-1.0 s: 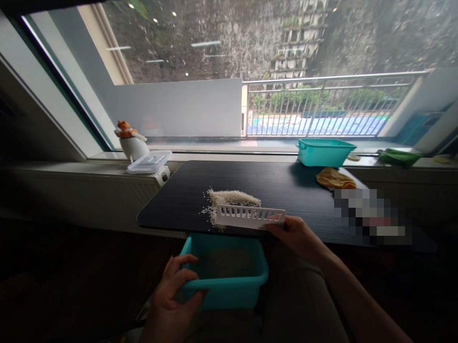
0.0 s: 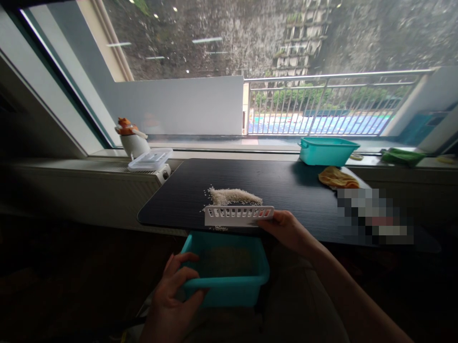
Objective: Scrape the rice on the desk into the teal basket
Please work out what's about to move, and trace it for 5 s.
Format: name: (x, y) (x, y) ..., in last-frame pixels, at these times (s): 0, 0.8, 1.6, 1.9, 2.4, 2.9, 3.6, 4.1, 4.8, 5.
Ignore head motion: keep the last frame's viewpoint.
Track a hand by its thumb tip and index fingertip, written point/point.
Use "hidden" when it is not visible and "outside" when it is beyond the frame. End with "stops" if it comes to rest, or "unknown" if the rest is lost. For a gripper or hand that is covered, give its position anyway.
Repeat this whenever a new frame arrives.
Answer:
white slotted plastic scraper: (239, 216) (235, 222) (238, 215) (239, 212) (240, 210) (241, 210) (243, 224) (292, 204) (293, 216) (298, 221)
teal plastic basket: (225, 268) (225, 267) (223, 266) (223, 267) (224, 267) (224, 267) (226, 268) (260, 279) (253, 276) (252, 275)
left hand: (201, 282)/(199, 288) (200, 282)/(197, 287) (200, 282)/(197, 287) (199, 282)/(197, 287) (200, 282)/(197, 286) (200, 283)/(196, 287) (203, 283)/(199, 288) (232, 287)/(231, 292) (228, 284)/(224, 291) (228, 283)/(224, 289)
right hand: (257, 222)/(251, 222) (255, 225)/(247, 223) (257, 222)/(251, 223) (257, 220)/(251, 219) (257, 218)/(251, 217) (257, 220)/(251, 219) (264, 229)/(257, 230) (307, 214)/(301, 210) (313, 227)/(305, 225) (317, 231)/(309, 228)

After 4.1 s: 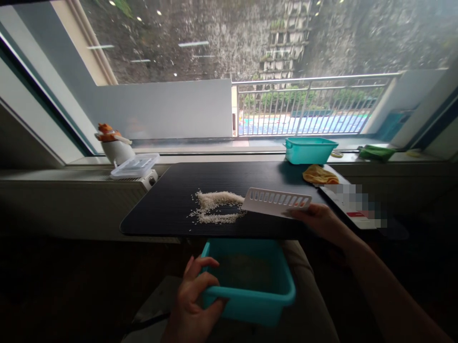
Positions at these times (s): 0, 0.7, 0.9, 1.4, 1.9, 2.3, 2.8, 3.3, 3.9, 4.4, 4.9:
white slotted plastic scraper: (276, 203) (277, 215) (281, 219) (273, 211) (277, 213) (271, 215) (271, 207) (269, 214) (263, 219) (268, 210) (241, 214)
teal plastic basket: (247, 280) (241, 278) (240, 277) (236, 276) (235, 276) (234, 275) (233, 275) (232, 275) stops
left hand: (220, 292)/(218, 296) (215, 289)/(211, 296) (215, 288)/(211, 294) (214, 287)/(208, 294) (212, 288)/(208, 293) (211, 288)/(207, 294) (212, 286)/(207, 293) (211, 286)/(205, 294) stops
right hand: (290, 212)/(286, 209) (295, 224)/(289, 223) (299, 228)/(292, 226) (289, 219)/(283, 218) (295, 225)/(288, 223) (289, 227)/(281, 224) (288, 218)/(282, 216) (287, 224)/(280, 222) (281, 227)/(274, 225) (284, 220)/(278, 219) (260, 221)/(254, 218)

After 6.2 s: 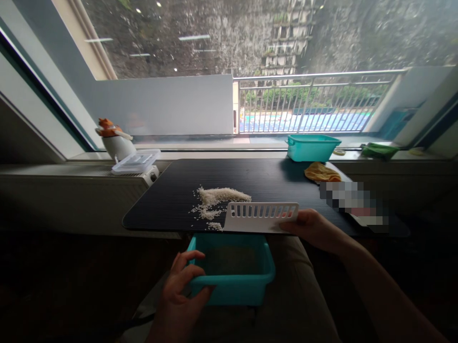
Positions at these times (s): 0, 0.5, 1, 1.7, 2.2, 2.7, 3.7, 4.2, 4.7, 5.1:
white slotted plastic scraper: (261, 217) (240, 200) (236, 209) (232, 214) (232, 216) (231, 214) (216, 208) (210, 208) (224, 204) (235, 201)
teal plastic basket: (230, 268) (227, 268) (227, 267) (226, 267) (226, 267) (226, 267) (209, 264) (208, 263) (213, 264) (226, 267)
pile of white rice: (218, 199) (206, 202) (214, 194) (216, 195) (218, 197) (218, 196) (214, 191) (215, 192) (208, 198) (203, 203)
left hand: (208, 279)/(204, 286) (205, 280)/(201, 285) (204, 280)/(201, 287) (203, 280)/(200, 285) (204, 280)/(200, 285) (204, 280)/(200, 286) (188, 279)/(185, 284) (186, 279)/(183, 282) (191, 279)/(188, 284) (203, 280)/(200, 286)
right hand: (280, 226)/(272, 222) (256, 210)/(252, 208) (253, 216)/(246, 214) (251, 221)/(243, 219) (250, 222)/(243, 218) (249, 221)/(242, 218) (234, 219)/(230, 219) (227, 219)/(224, 219) unknown

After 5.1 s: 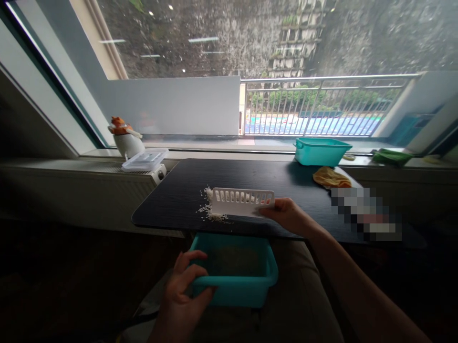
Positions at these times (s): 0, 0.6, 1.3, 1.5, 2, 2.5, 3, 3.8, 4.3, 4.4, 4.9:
white slotted plastic scraper: (243, 202) (230, 207) (239, 212) (247, 209) (256, 214) (246, 211) (231, 210) (285, 197) (279, 201) (282, 205) (282, 219)
teal plastic basket: (233, 269) (236, 271) (229, 266) (228, 267) (228, 267) (226, 266) (221, 265) (254, 272) stops
pile of white rice: (210, 203) (223, 192) (224, 195) (213, 199) (217, 199) (217, 195) (224, 193) (226, 198) stops
left hand: (210, 280)/(206, 286) (213, 282)/(211, 286) (206, 278)/(202, 284) (205, 279)/(201, 284) (206, 279)/(202, 285) (204, 278)/(200, 284) (199, 279)/(196, 282) (232, 279)/(228, 283) stops
right hand: (258, 213)/(253, 212) (249, 216)/(242, 214) (256, 220)/(250, 217) (263, 219)/(257, 216) (273, 225)/(266, 221) (263, 223)/(258, 221) (250, 219)/(244, 218) (300, 207)/(295, 207) (297, 212)/(290, 210) (299, 216)/(291, 214) (303, 229)/(294, 225)

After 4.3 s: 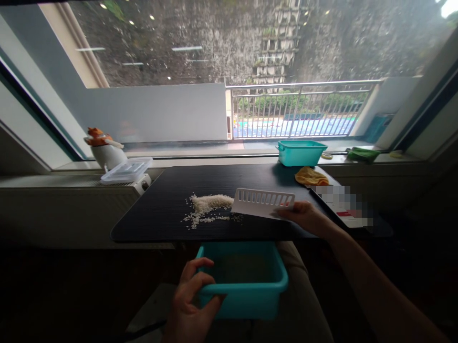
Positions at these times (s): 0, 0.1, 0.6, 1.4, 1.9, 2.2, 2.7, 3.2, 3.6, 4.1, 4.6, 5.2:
white slotted plastic scraper: (263, 203) (265, 207) (266, 220) (256, 205) (253, 211) (245, 202) (241, 201) (241, 214) (243, 221) (229, 219) (219, 204) (210, 212)
teal plastic basket: (240, 279) (241, 278) (239, 278) (236, 277) (233, 277) (230, 276) (220, 274) (215, 273) (215, 274) (214, 273) (209, 272) (205, 271)
pile of white rice: (210, 205) (211, 205) (210, 205) (207, 206) (206, 206) (204, 206) (201, 206) (203, 204) (206, 204) (208, 201) (189, 209) (204, 198)
left hand: (220, 289)/(215, 294) (220, 288)/(215, 294) (218, 288)/(214, 295) (215, 287)/(211, 293) (211, 288)/(207, 294) (209, 288)/(206, 294) (199, 287)/(195, 293) (195, 285)/(192, 293) (197, 284)/(192, 291) (193, 285)/(190, 291) (187, 287)/(185, 292) (184, 286)/(182, 293)
right hand: (279, 213)/(274, 211) (281, 217)/(275, 215) (284, 228)/(277, 226) (272, 216)/(267, 214) (269, 221)/(263, 218) (260, 213)/(255, 211) (256, 211)/(251, 211) (258, 221)/(253, 219) (262, 228)/(254, 225) (247, 226)/(241, 222) (233, 212)/(231, 211) (226, 218)/(222, 216)

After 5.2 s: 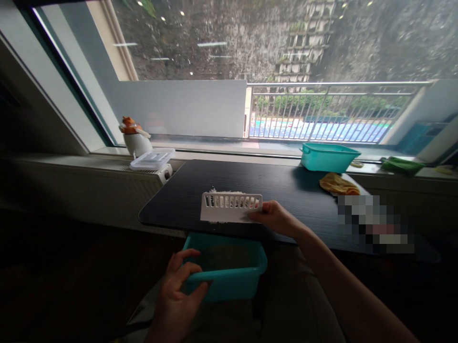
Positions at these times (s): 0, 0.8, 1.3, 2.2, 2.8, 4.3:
white slotted plastic scraper: (231, 208) (235, 209) (233, 199) (233, 207) (243, 201) (243, 212)
teal plastic basket: (224, 265) (223, 264) (221, 264) (221, 264) (221, 265) (221, 275)
pile of white rice: (225, 193) (226, 193) (226, 195) (227, 198) (213, 204) (210, 207)
right hand: (248, 216)/(242, 213) (253, 220)/(247, 217) (248, 209)/(244, 208) (249, 215)/(244, 213) (257, 209)/(254, 204) (263, 218)/(258, 210)

